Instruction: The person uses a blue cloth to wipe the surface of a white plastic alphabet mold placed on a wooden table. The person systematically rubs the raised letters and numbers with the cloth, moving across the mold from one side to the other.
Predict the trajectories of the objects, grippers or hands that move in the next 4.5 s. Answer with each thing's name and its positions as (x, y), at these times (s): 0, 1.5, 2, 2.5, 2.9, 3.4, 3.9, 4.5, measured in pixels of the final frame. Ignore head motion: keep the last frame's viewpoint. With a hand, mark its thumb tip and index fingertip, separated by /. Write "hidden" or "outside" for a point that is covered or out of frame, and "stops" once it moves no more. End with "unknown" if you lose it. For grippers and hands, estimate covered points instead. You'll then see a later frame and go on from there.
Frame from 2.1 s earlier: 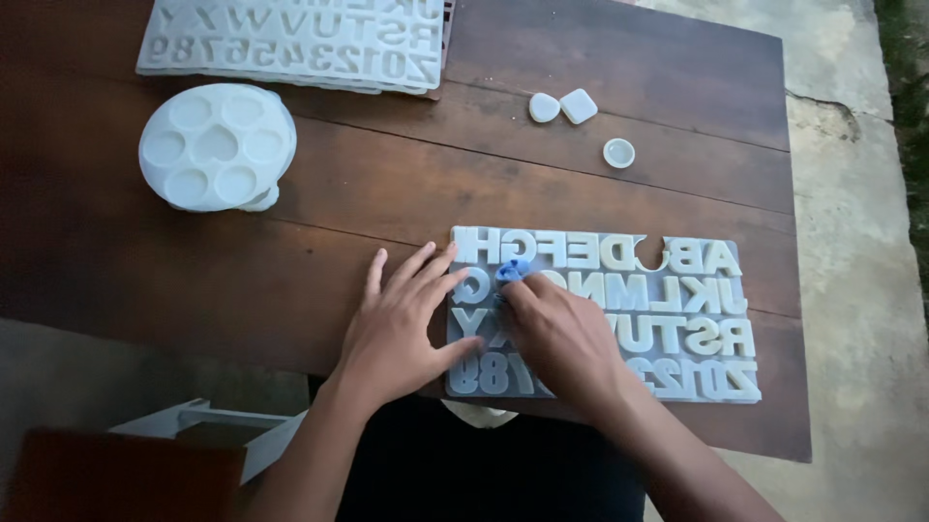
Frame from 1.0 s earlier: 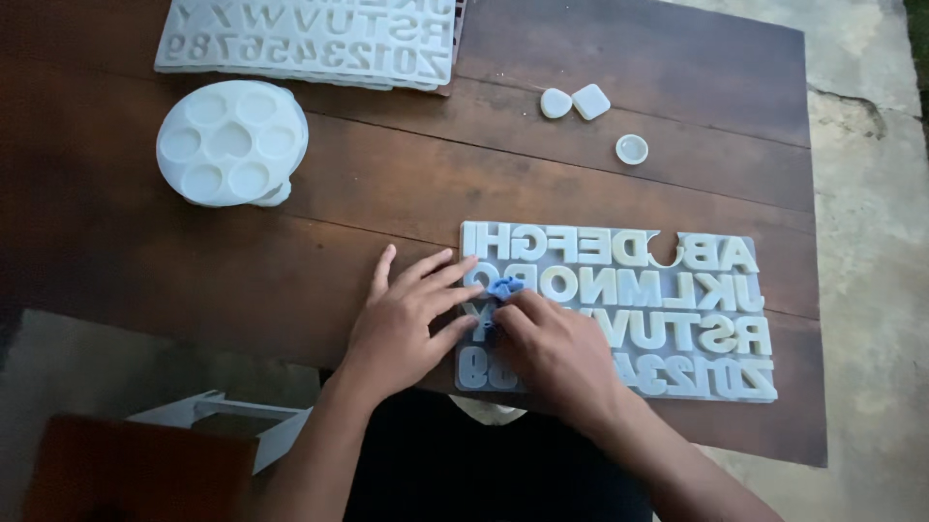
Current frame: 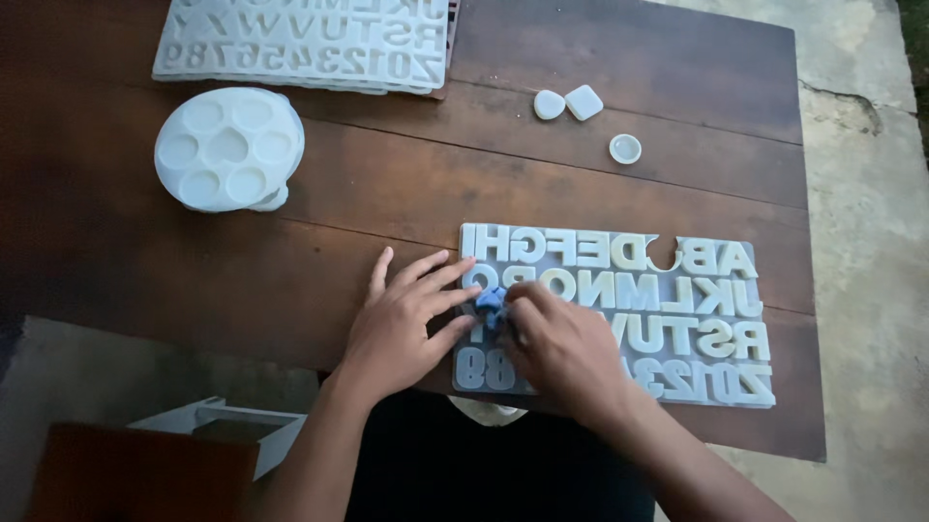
blue cloth: (492, 304) (488, 330) (523, 351) (548, 304) (558, 297) (559, 301) (559, 300) (575, 297)
white alphabet mold with raised letters and a notch: (611, 313) (622, 285) (622, 282) stops
left hand: (473, 318)/(483, 289) (475, 294)/(487, 284) (484, 299)/(484, 274) (511, 352)/(504, 291) (538, 336)/(520, 285) (537, 323)/(526, 288) (541, 324)/(523, 293) (541, 326)/(530, 290)
right hand: (499, 336)/(517, 313) (499, 364)/(505, 361) (552, 366)/(546, 340) (556, 329)/(554, 311) (566, 313)/(567, 296) (569, 313)/(572, 314) (563, 321)/(575, 319) (584, 312)/(589, 310)

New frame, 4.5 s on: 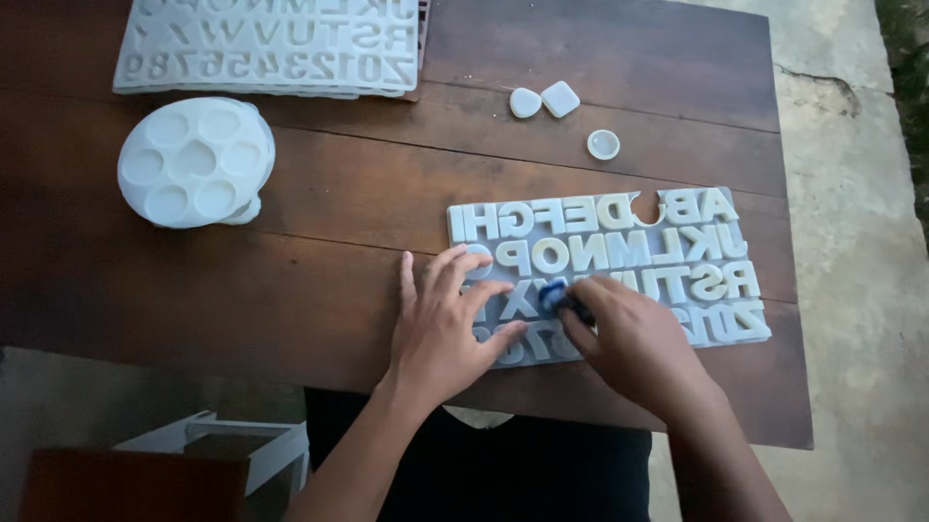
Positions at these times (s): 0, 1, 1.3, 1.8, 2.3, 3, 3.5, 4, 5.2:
blue cloth: (555, 296) (586, 295) (586, 294) (594, 284) (598, 283) (621, 275) (679, 290) (662, 305) (737, 309)
left hand: (521, 327)/(509, 291) (565, 355)/(559, 298) (565, 355)/(558, 298) (564, 352)/(564, 305) (561, 352)/(560, 303) (593, 329)/(589, 283) (599, 330)/(587, 288) (597, 334)/(586, 290) (564, 310)/(569, 296)
right hand: (564, 311)/(569, 309) (577, 330)/(589, 319) (587, 334)/(578, 318) (594, 293)/(600, 283) (593, 299)/(600, 299) (607, 307)/(615, 296) (677, 316)/(682, 302) (660, 337)/(653, 324) (733, 334)/(729, 320)

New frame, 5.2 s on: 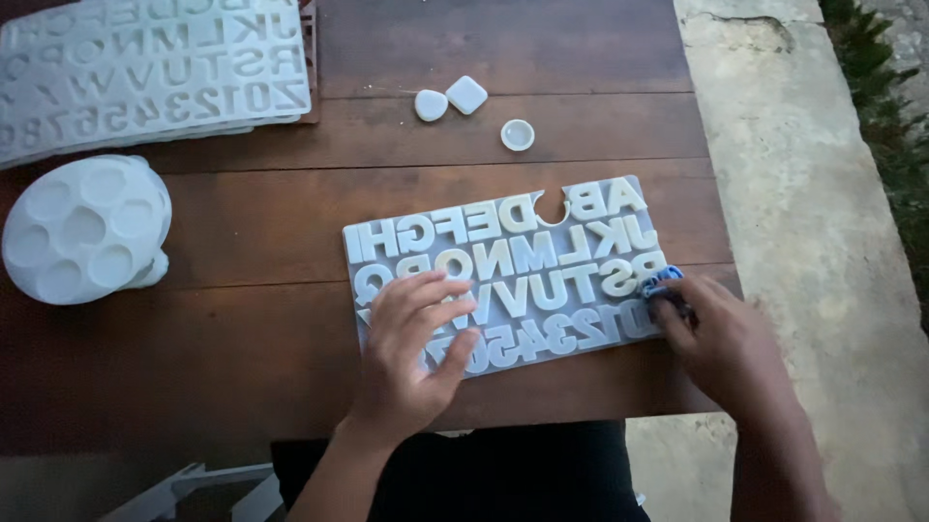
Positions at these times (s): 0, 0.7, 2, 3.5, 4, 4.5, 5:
blue cloth: (662, 284) (367, 322) (396, 311) (435, 371) (454, 330) (455, 333) (557, 322)
left hand: (472, 327)/(474, 311) (388, 393)/(350, 329) (398, 401)/(369, 335) (393, 390)/(381, 346) (431, 385)/(425, 343) (434, 379)/(424, 342) (452, 392)/(426, 344)
right hand: (661, 310)/(658, 296) (368, 409)/(367, 347) (406, 339)/(404, 328) (452, 418)/(442, 393) (465, 375)/(455, 361) (465, 367)/(462, 358) (556, 358)/(556, 330)

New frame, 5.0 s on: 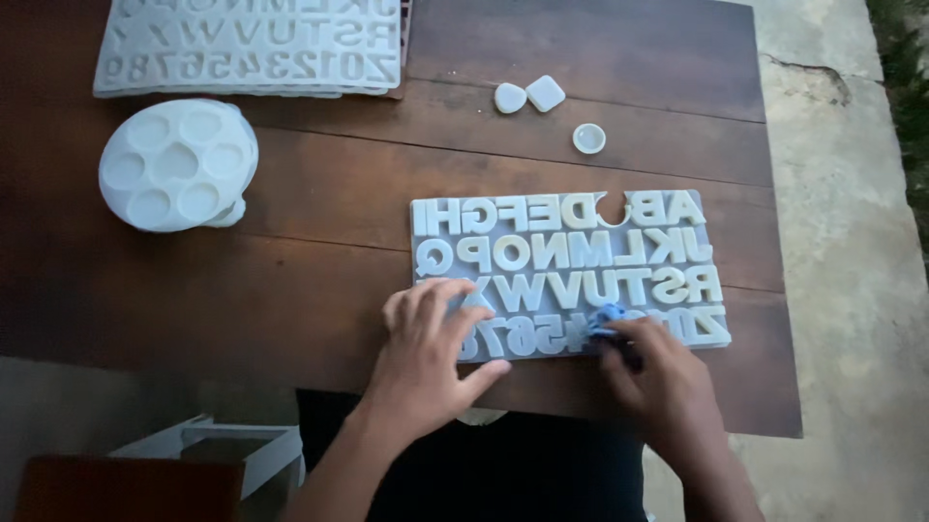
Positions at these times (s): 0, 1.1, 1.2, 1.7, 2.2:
blue cloth: (610, 322) (591, 330) (634, 319) (630, 292) (686, 275)
white alphabet mold with raised letters and a notch: (566, 274) (566, 254) stops
left hand: (505, 369)/(487, 320) (528, 344)/(524, 311) stops
right hand: (605, 356)/(606, 330) (592, 350)/(601, 334) (636, 337)/(648, 330) (631, 319)/(633, 309) (686, 302)/(696, 290)

